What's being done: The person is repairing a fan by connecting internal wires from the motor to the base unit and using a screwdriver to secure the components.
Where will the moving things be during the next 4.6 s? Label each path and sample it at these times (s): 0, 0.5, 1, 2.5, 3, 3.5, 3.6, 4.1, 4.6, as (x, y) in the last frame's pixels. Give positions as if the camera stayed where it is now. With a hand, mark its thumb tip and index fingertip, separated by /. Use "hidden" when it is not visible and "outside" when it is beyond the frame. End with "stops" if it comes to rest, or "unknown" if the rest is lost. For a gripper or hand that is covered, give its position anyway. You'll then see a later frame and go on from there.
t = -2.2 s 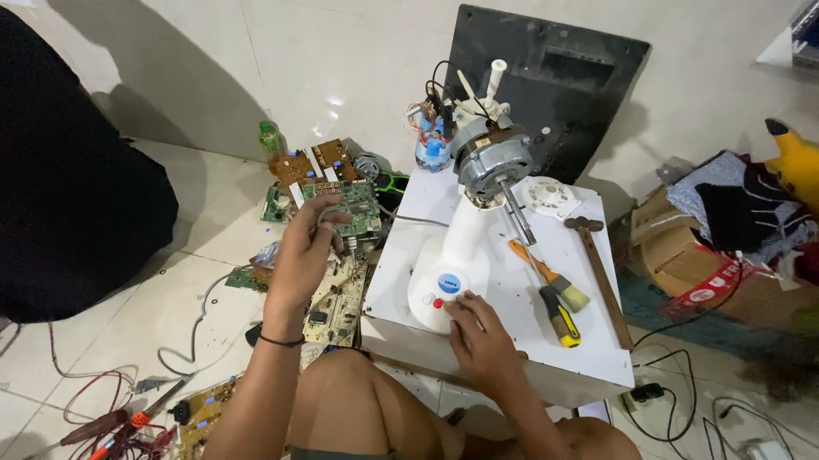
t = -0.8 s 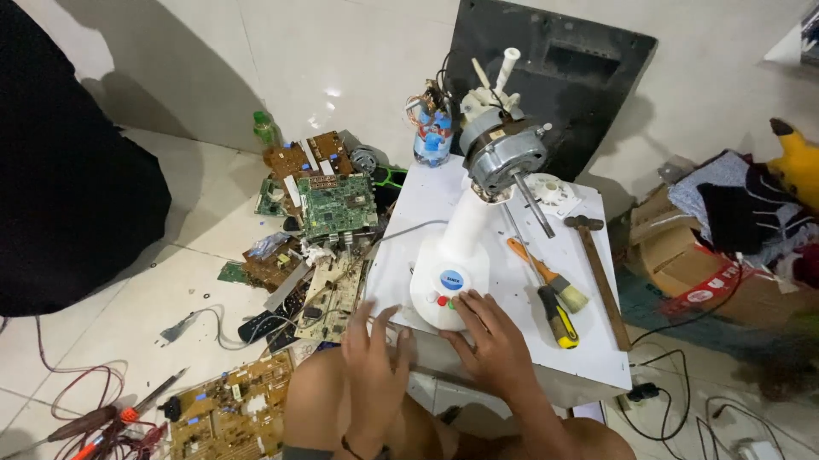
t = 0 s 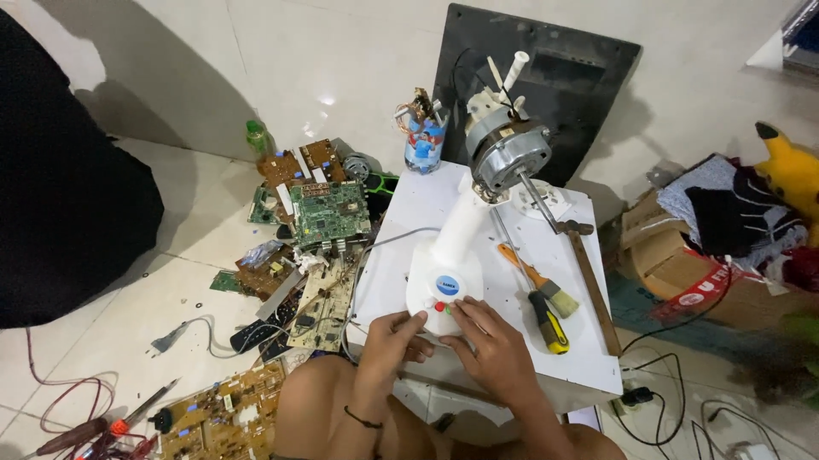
white desk fan body with exposed motor: (463, 225) (462, 225) (459, 225) (461, 226) (462, 226) (463, 226) (464, 226) (473, 215) (485, 216)
left hand: (426, 312)/(432, 323) (427, 311)/(422, 327) (426, 311)/(425, 326) (426, 310)/(421, 328) (425, 311)/(427, 328) (397, 304)/(390, 286) (441, 273)/(416, 238) (493, 221)/(468, 196) (510, 226)/(490, 189)
right hand: (445, 339)/(452, 307) (447, 338)/(450, 307) (443, 337)/(444, 303) (443, 337)/(448, 296) (444, 335)/(436, 304) (445, 338)/(442, 306) (445, 350)/(449, 309) (498, 366)/(492, 339) (505, 343)/(509, 322)

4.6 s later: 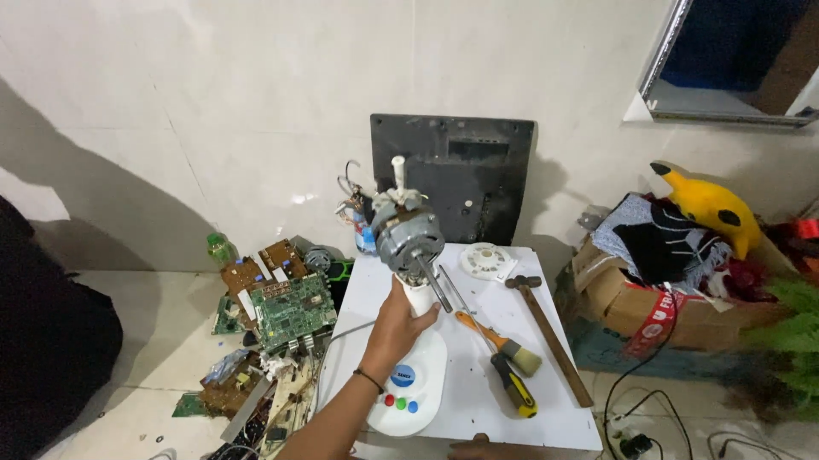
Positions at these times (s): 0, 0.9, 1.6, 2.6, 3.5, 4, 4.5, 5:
white desk fan body with exposed motor: (417, 296) (457, 324) (458, 319) (450, 316) stops
left hand: (441, 302)/(418, 270) (472, 329)/(480, 326) (456, 303)/(466, 319) (380, 325)/(388, 320) (440, 431)/(444, 433) (441, 426)/(444, 431) (379, 409)/(367, 405) (379, 405)/(371, 385)
right hand: (467, 422)/(471, 397) (469, 428)/(519, 387) (455, 395)/(523, 367) (462, 423)/(497, 411) (453, 440)/(448, 433) (457, 434)/(455, 429) (438, 416)/(438, 404) (402, 399)/(400, 392)

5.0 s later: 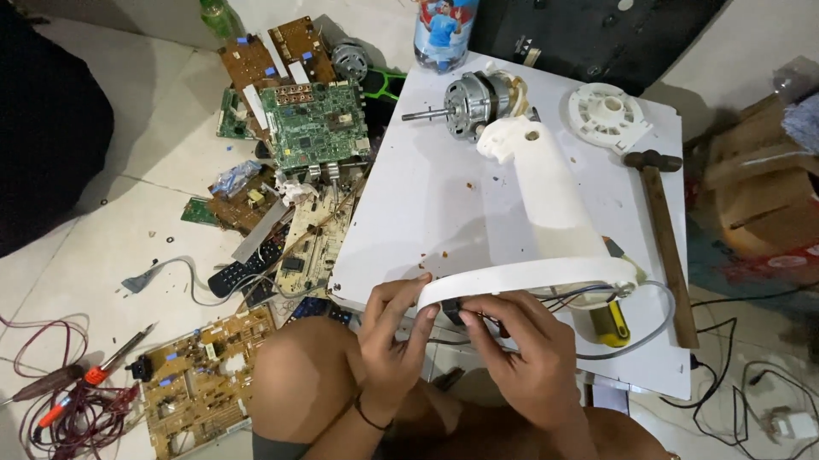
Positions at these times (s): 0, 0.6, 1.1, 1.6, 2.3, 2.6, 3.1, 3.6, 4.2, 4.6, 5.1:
white desk fan body with exposed motor: (550, 198) (551, 194) (547, 196) (549, 202) (495, 202) (471, 194) (463, 163) (451, 136) (494, 191) (505, 201) (522, 203)
left hand: (429, 308)/(423, 279) (427, 307)/(422, 281) (424, 308)/(418, 279) (421, 306)/(418, 280) (339, 262)/(344, 246) (314, 231)/(327, 217) (325, 154)/(338, 140) (305, 125)/(319, 171) (339, 233)/(346, 222) (356, 276)/(371, 256) (367, 276)/(385, 253)
right hand: (468, 316)/(466, 305) (469, 315)/(465, 301) (466, 313)/(463, 303) (468, 316)/(467, 303) (708, 336)/(700, 319) (648, 317)/(648, 304) (687, 320)/(668, 303) (690, 321)/(665, 308) (727, 327)/(698, 320) (513, 439)/(497, 432) (466, 364)/(468, 356)

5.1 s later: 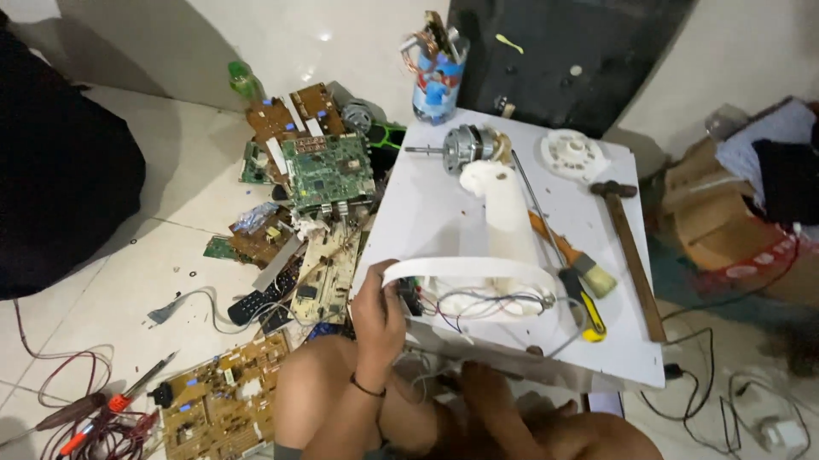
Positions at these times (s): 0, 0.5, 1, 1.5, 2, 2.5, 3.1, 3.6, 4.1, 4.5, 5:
white desk fan body with exposed motor: (507, 224) (525, 215) (547, 207) (543, 204) stops
rolled brown sandpaper: hidden (523, 346) (497, 299) (477, 296) (474, 297) (473, 300) (489, 329) (495, 326) (478, 308) (475, 301) (473, 302)
left hand: (387, 281)/(400, 264) (423, 285)/(436, 263) (446, 273)/(454, 258) (457, 285)/(449, 259) (457, 284)/(451, 259) (456, 282)/(451, 256) (457, 286)/(450, 253) (463, 293)/(446, 252) stops
right hand: (470, 382)/(471, 376) (513, 375)/(517, 349) (501, 316)/(490, 304) (471, 316)/(476, 303) (468, 317)/(470, 314) (469, 319)/(472, 312) (488, 346)/(487, 339) (498, 345)/(497, 332) (476, 329)/(485, 318) (470, 320)/(479, 314) (468, 326)/(472, 318)

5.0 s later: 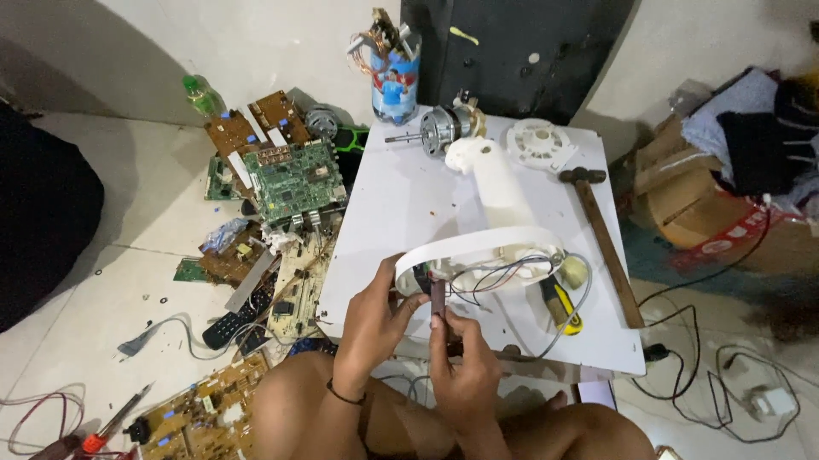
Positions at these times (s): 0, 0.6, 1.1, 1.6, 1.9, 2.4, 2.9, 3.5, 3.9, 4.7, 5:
rolled brown sandpaper: (439, 304) (438, 300) (470, 326) (441, 307) (439, 304) (435, 330) (439, 306) (439, 303) (439, 308) (440, 321) (445, 317)
right hand: (434, 329)/(440, 320) (434, 325)/(436, 317) (470, 344)/(473, 344) (438, 330)/(444, 326) (433, 328)/(439, 320) (435, 351)/(437, 349) (433, 329)/(438, 326) (434, 325)/(439, 322) (434, 328)/(438, 331) (435, 344)/(440, 341) (438, 340)/(444, 339)

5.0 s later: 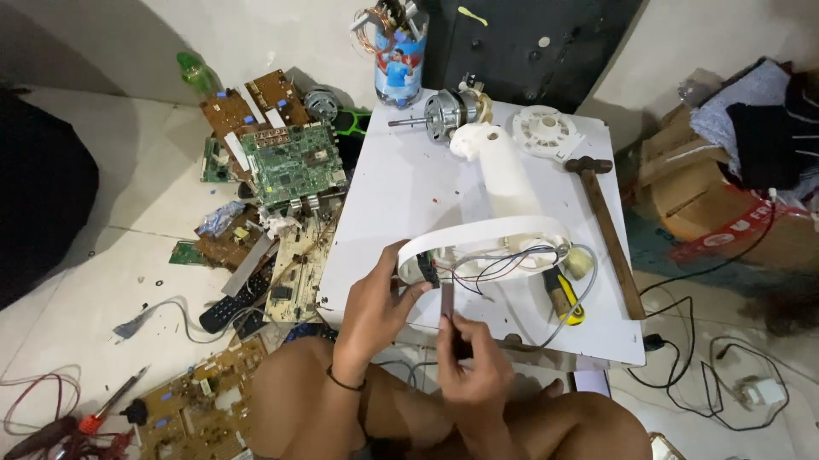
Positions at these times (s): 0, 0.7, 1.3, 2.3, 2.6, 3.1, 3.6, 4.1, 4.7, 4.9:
rolled brown sandpaper: (448, 305) (457, 378) (454, 381) (454, 330) (454, 329) (550, 315) (574, 286) (574, 287) (575, 277) (576, 277)
right hand: (441, 329)/(447, 328) (466, 389)/(474, 398) (463, 389)/(472, 403) (445, 288)/(447, 280) (449, 285)/(444, 284) (517, 280)/(518, 269) (532, 257)/(524, 260) (534, 256)/(522, 263) (535, 258)/(523, 278) (534, 263)/(522, 282)

